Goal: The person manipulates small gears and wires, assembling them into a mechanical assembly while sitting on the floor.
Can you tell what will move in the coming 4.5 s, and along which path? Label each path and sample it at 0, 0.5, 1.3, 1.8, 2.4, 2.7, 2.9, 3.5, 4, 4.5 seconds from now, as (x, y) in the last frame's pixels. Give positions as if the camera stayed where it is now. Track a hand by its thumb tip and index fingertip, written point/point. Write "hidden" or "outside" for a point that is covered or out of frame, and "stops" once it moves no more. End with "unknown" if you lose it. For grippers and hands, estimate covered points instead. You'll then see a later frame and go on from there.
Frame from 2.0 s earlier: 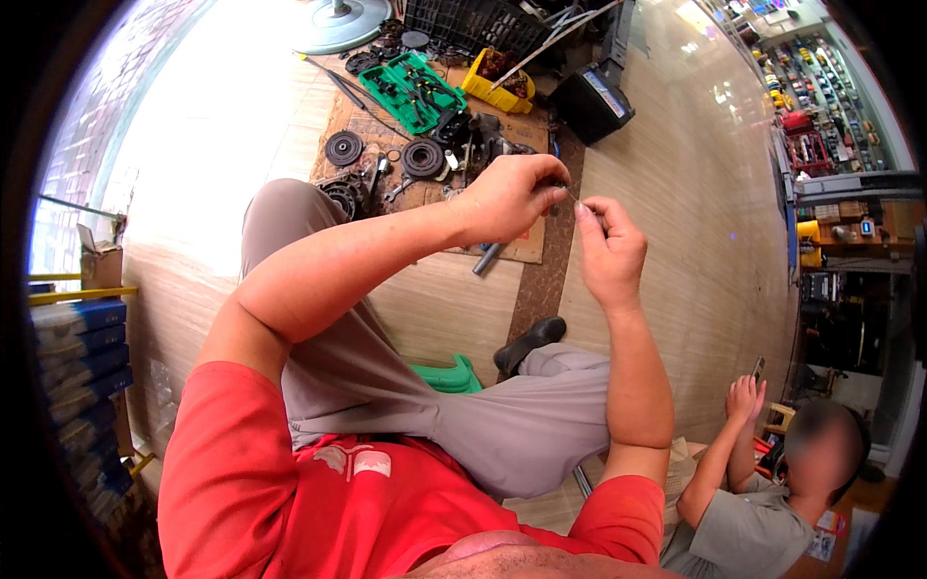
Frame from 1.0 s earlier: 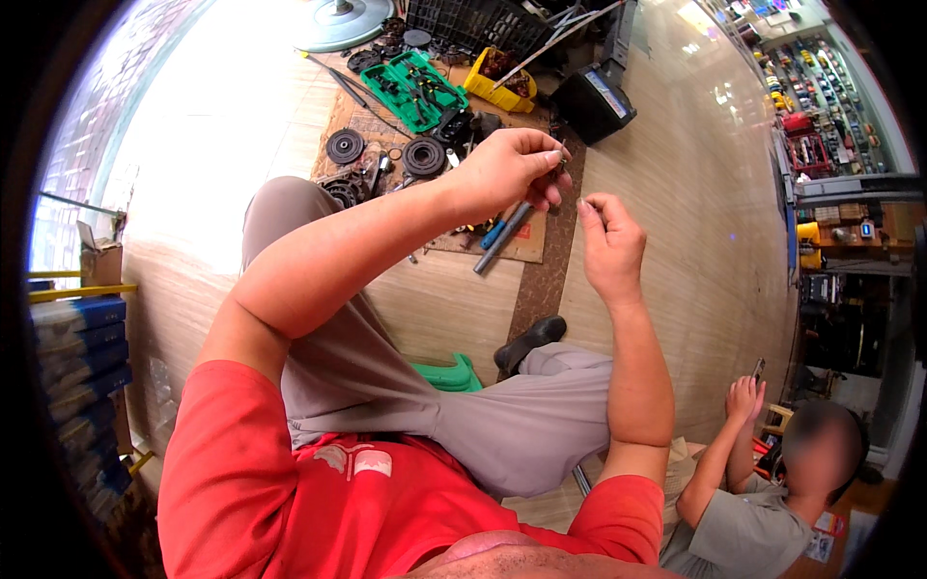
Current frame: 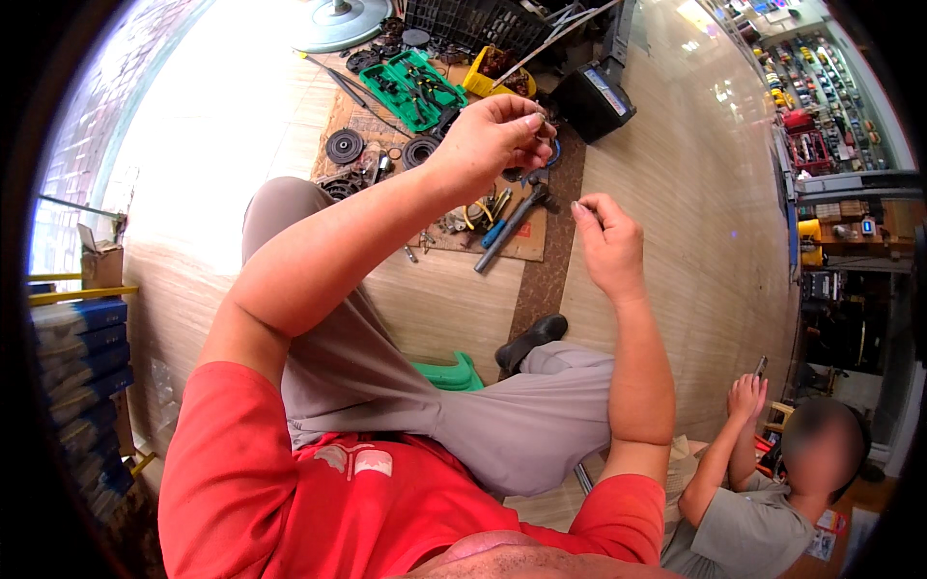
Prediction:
small motor armature: (542, 120) (537, 114) (564, 147) (561, 174) (565, 187) (566, 200) (565, 199) (566, 170) (533, 124) (545, 143)
thin copper wire: hidden hidden hidden (566, 200) (585, 196) (593, 200) (593, 200) (594, 194) hidden hidden
left hand: (537, 116)/(542, 115) (532, 112)/(539, 106) (559, 153)/(559, 138) (559, 185)/(565, 165) (562, 196)/(570, 181) (565, 208)/(571, 195) (562, 211)/(568, 197) (560, 164)/(571, 166) (522, 107)/(534, 116) (416, 13)/(454, 18)
right hand: (579, 209)/(582, 209) (747, 247)/(752, 249) (655, 228)/(676, 201) (564, 212)/(572, 191) (599, 209)/(603, 206) (614, 204)/(618, 206) (615, 205)/(619, 208) (609, 196)/(607, 202) (588, 206)/(588, 207) (671, 241)/(677, 243)

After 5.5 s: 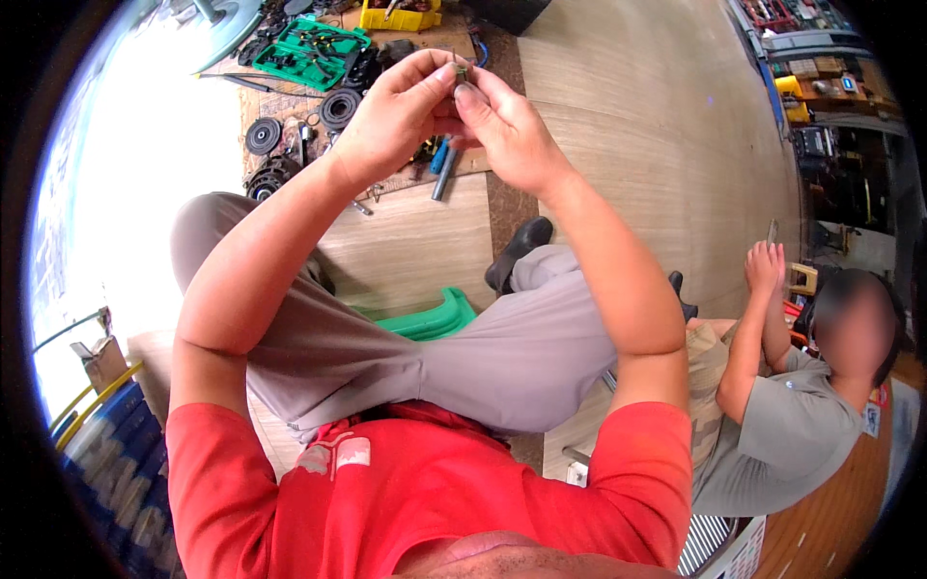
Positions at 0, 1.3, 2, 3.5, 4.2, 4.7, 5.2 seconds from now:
small motor armature: (461, 72) hidden (455, 64) (430, 46) (453, 63) (458, 69) (399, 25)
thin copper wire: hidden hidden hidden (478, 68) (471, 77) (467, 83) hidden
left hand: (446, 66)/(470, 68) outside (439, 60)/(461, 52) (412, 37)/(437, 42) (444, 65)/(455, 63) (450, 67)/(458, 71) (381, 17)/(402, 19)
right hand: (463, 89)/(450, 73) (651, 150)/(661, 144) (464, 85)/(455, 55) (506, 79)/(509, 78) (485, 86)/(483, 56) (472, 92)/(469, 96) (520, 89)/(523, 87)

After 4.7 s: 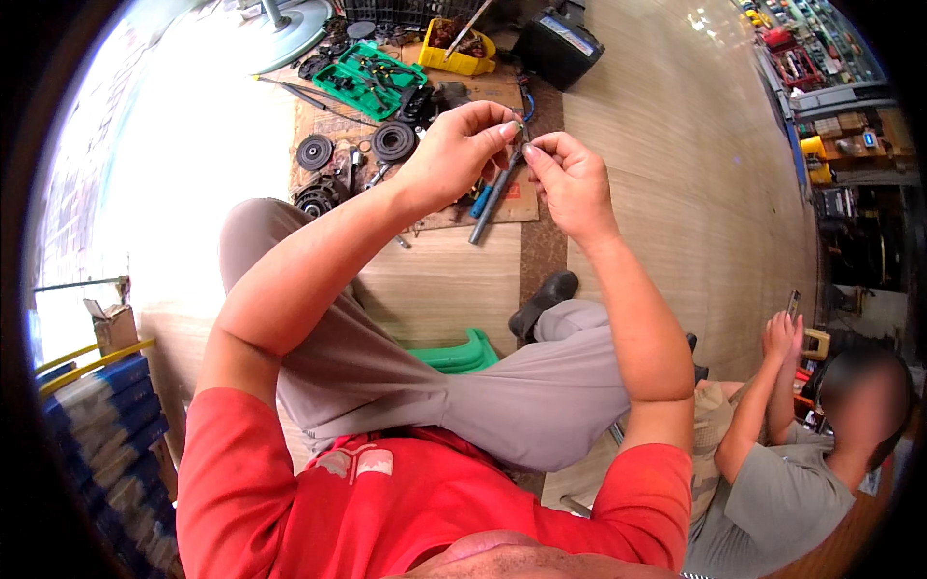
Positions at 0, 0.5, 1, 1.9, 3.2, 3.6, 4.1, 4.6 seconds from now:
small motor armature: (519, 127) (473, 78) (443, 62) (517, 134) (502, 108) (518, 124) (479, 72) hidden
left hand: (513, 125)/(518, 129) (458, 69)/(476, 74) (435, 58)/(451, 64) (516, 139)/(520, 130) (497, 105)/(506, 110) (514, 121)/(519, 116) (465, 66)/(481, 80) (380, 13)/(406, 19)
right hand: (528, 150)/(525, 153) (569, 152)/(571, 149) (716, 228)/(727, 217) (519, 160)/(516, 142) (546, 151)/(547, 134) (516, 139)/(506, 130) (539, 154)/(534, 153) (640, 164)/(642, 161)

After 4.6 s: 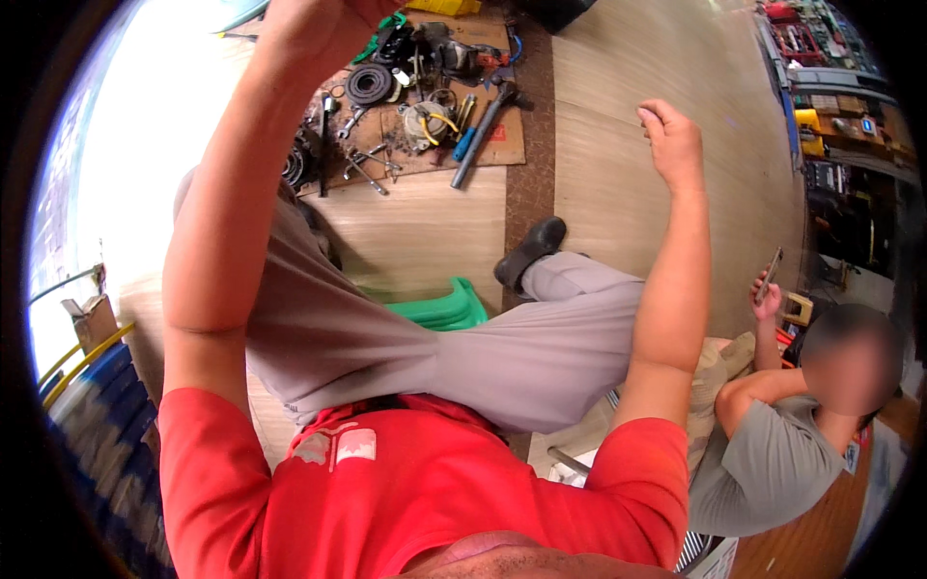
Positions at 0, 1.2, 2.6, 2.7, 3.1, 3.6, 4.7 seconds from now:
small motor armature: hidden (517, 42) (513, 61) (507, 54) (504, 46) (509, 61) hidden
thin copper wire: hidden hidden (552, 60) (547, 57) (534, 64) (519, 72) hidden
left hand: outside (508, 27)/(519, 40) (502, 52)/(522, 54) (494, 42)/(516, 47) (491, 36)/(509, 47) (500, 52)/(515, 58) outside
right hand: (642, 110)/(643, 107) (545, 74)/(545, 35) (584, 64)/(584, 65) (580, 65)/(579, 67) (580, 65)/(583, 46) (527, 80)/(516, 87) (722, 158)/(727, 162)

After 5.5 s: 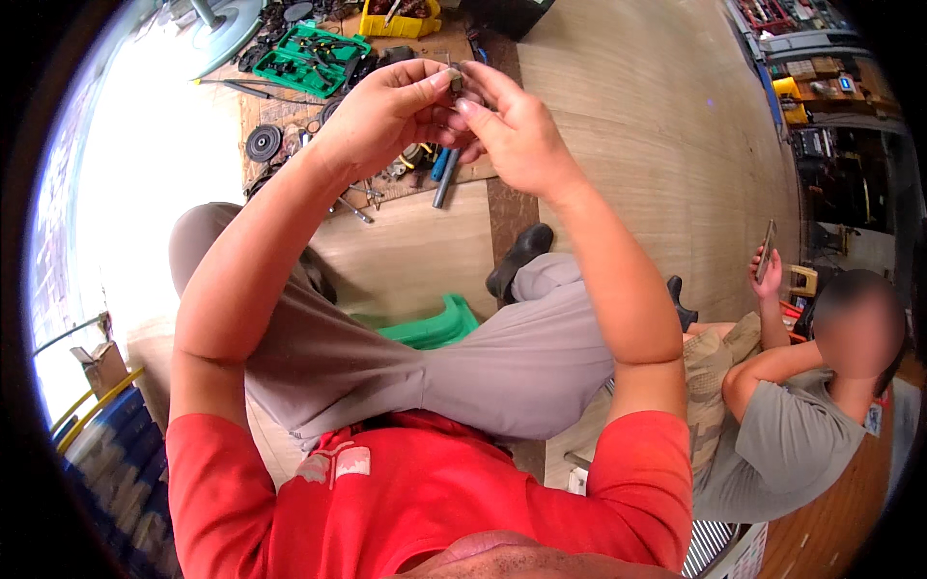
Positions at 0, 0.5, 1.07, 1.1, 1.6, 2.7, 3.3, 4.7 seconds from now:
small motor armature: (455, 80) (450, 78) (465, 106) (465, 104) (416, 52) (406, 38) hidden (437, 61)
thin copper wire: hidden (465, 89) (495, 92) (496, 92) (468, 80) hidden hidden hidden
left hand: (443, 70)/(462, 85) (444, 79)/(448, 75) (457, 109)/(469, 97) (457, 109)/(471, 97) (400, 44)/(422, 41) (393, 19)/(416, 22) outside (418, 57)/(434, 54)
right hand: (461, 102)/(453, 75) (466, 120)/(466, 113) (523, 88)/(525, 85) (525, 87)/(527, 84) (510, 97)/(514, 91) (505, 108)/(506, 108) (615, 138)/(618, 137) (448, 84)/(436, 66)

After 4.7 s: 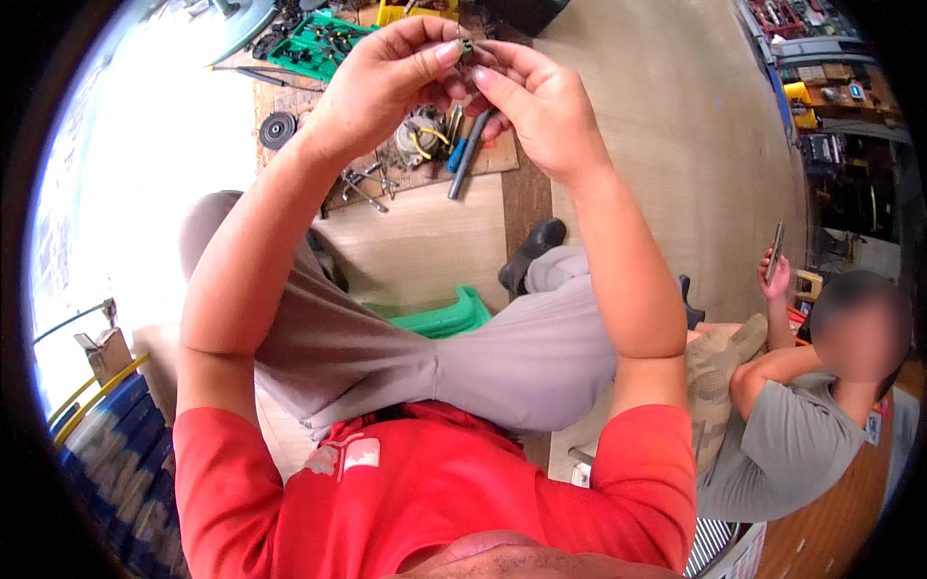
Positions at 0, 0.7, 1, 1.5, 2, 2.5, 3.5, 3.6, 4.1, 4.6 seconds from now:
small motor armature: (466, 51) (472, 60) (488, 80) (459, 44) (486, 66) (461, 35) hidden hidden hidden (504, 96)
thin copper wire: hidden (499, 69) (535, 63) (513, 64) (492, 64) (471, 66) hidden hidden hidden hidden
left hand: (449, 46)/(463, 44) (467, 66)/(475, 47) (478, 80)/(498, 70) (444, 37)/(463, 33) (473, 62)/(488, 60) (451, 28)/(466, 34) outside outside outside (504, 102)/(508, 90)
right hand: (477, 74)/(464, 57) (528, 85)/(533, 78) (567, 65)/(572, 63) (541, 69)/(547, 45) (483, 79)/(476, 66) (487, 85)/(487, 79) (673, 168)/(678, 165) (681, 178)/(685, 174) (675, 209)/(685, 199) (551, 73)/(533, 51)

